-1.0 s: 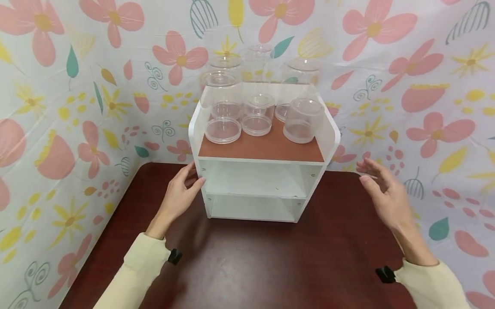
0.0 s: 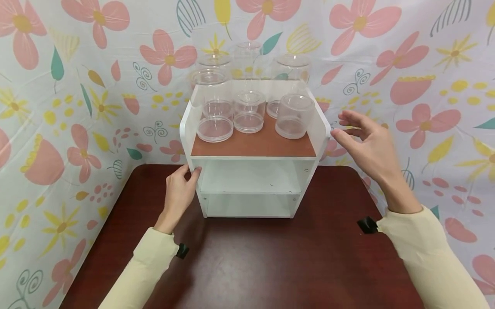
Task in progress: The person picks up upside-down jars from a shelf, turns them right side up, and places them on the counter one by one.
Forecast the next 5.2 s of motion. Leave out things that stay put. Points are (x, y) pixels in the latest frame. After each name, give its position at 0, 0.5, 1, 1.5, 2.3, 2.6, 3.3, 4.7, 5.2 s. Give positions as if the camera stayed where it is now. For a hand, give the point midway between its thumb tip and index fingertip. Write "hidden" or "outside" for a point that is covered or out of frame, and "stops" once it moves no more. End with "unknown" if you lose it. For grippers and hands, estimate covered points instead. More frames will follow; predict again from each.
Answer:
short clear plastic jar: (293, 116) (293, 116) (293, 116) (292, 116) (294, 115) (295, 113) (305, 124) (317, 178) (307, 193)
right hand: (346, 122) (327, 106) (308, 99) (299, 101) (299, 103) (304, 103) (315, 113) (333, 171) (324, 185)

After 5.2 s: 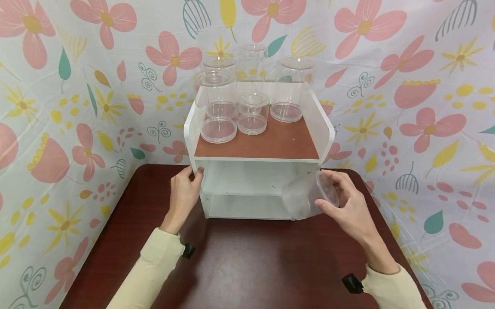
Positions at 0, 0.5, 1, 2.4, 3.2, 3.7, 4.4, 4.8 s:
short clear plastic jar: (310, 195) (302, 205) (293, 214) (269, 228) (261, 232) (254, 235) (230, 232) (220, 229)
left hand: (210, 168) (210, 168) (210, 166) (256, 232) (260, 234) (252, 235) (231, 229) (223, 225)
right hand: (327, 188) (317, 197) (307, 205) (287, 223) (280, 228) (293, 215) (325, 189) (325, 178)

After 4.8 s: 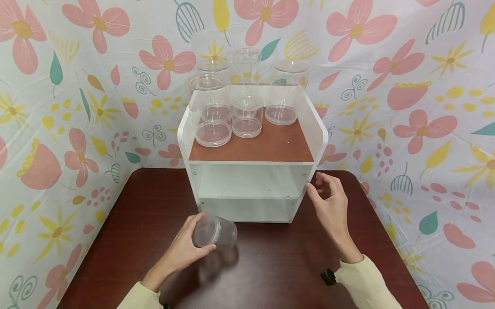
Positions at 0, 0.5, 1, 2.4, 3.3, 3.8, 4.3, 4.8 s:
short clear plastic jar: (216, 233) (216, 232) (219, 232) (234, 233) (241, 234) stops
left hand: (219, 229) (220, 227) (224, 227) (242, 227) (250, 229) (248, 224) (236, 207) (210, 164)

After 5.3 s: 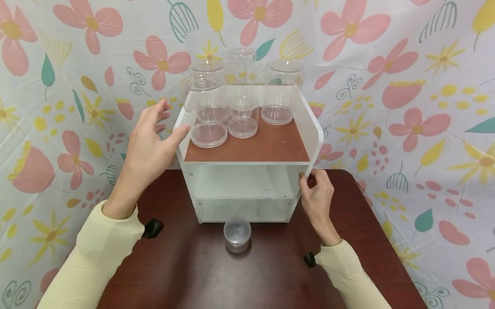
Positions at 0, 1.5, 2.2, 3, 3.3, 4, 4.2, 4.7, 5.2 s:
tall clear plastic jar: (206, 111) (206, 110) (204, 112) (197, 119) (193, 125) (179, 158) (177, 168) (185, 193) (196, 209)
left hand: (185, 112) (205, 86) (208, 87) (189, 94) (183, 101) (169, 136) (167, 148) (175, 173) (188, 192)

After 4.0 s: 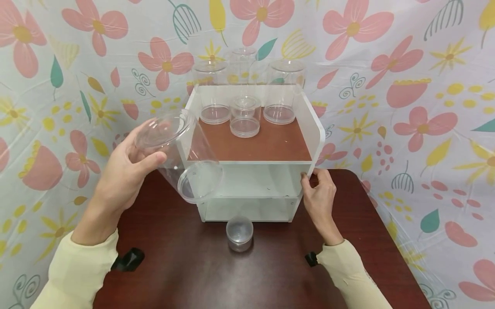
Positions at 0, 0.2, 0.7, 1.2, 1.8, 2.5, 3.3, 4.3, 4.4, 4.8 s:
tall clear plastic jar: (181, 157) (180, 167) (187, 191) (199, 207) (209, 214) (227, 217) (236, 215) (245, 217) (247, 218) (256, 218)
left hand: (171, 135) (169, 147) (177, 172) (190, 191) (200, 201) (216, 206) (221, 203) (226, 207) (226, 208) (224, 211)
right hand: (314, 173) (314, 173) (313, 173) (313, 174) (313, 173) (315, 183) (277, 224) (267, 231) (270, 231) (283, 225)

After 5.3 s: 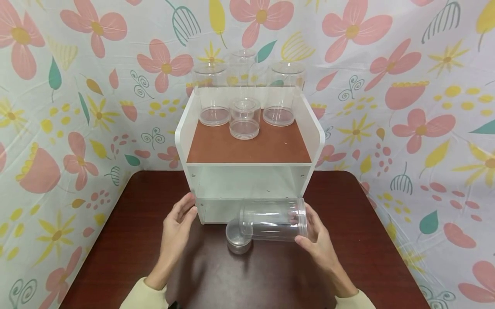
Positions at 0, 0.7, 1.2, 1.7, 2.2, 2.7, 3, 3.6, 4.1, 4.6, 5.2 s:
tall clear plastic jar: (273, 219) (297, 217) (308, 215) (313, 214) (312, 215) (307, 217) (305, 219) (299, 228) stops
left hand: (202, 201) (196, 176) (203, 170) stops
right hand: (305, 219) (329, 214) (336, 210) (337, 208) (332, 209) (326, 212) (323, 213) (315, 221) (313, 224) stops

